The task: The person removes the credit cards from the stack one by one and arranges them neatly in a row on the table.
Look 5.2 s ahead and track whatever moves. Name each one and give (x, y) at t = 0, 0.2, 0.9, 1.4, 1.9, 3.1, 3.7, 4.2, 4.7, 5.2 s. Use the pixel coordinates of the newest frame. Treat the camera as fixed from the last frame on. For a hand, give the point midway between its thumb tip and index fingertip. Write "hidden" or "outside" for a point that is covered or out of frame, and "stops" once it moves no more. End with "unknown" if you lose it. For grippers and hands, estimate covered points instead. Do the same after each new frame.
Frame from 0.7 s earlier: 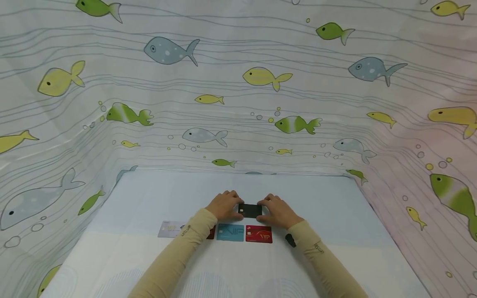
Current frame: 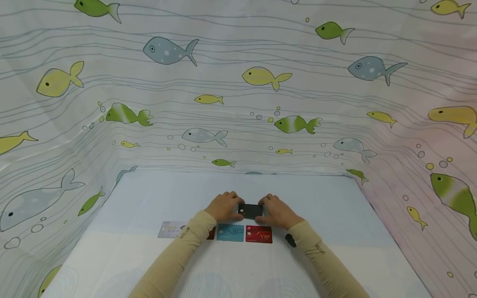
plain black card: (251, 211) (251, 211) (253, 213) (262, 218) (269, 223) (290, 230) (289, 234) stops
left hand: (239, 211) (239, 211) (241, 215) (250, 218) (257, 224) (278, 231) (277, 235) stops
right hand: (254, 214) (254, 215) (255, 216) (265, 220) (273, 227) (294, 233) (292, 237) stops

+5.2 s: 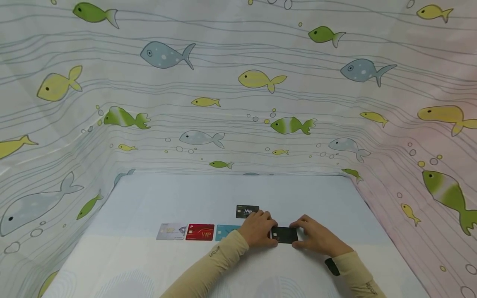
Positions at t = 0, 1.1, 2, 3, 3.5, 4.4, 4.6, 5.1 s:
left hand: (273, 235) (244, 209) (237, 212) stops
right hand: (287, 237) (284, 220) (260, 213) (248, 215) stops

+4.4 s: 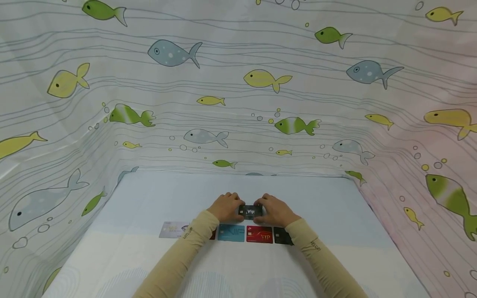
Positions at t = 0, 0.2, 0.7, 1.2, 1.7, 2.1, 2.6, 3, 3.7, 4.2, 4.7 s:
black card with white VIP lettering: (251, 211) (251, 211) (250, 212) (250, 211) (252, 212) (257, 214) (267, 218) (277, 222) (301, 229) (314, 231) (317, 235)
left hand: (240, 213) (239, 214) (240, 213) (239, 214) (241, 215) (246, 216) (256, 219) (266, 223) (289, 230) (302, 233) (305, 237)
right hand: (250, 215) (249, 215) (249, 215) (249, 214) (251, 214) (256, 217) (268, 220) (279, 225) (302, 230) (315, 233) (318, 236)

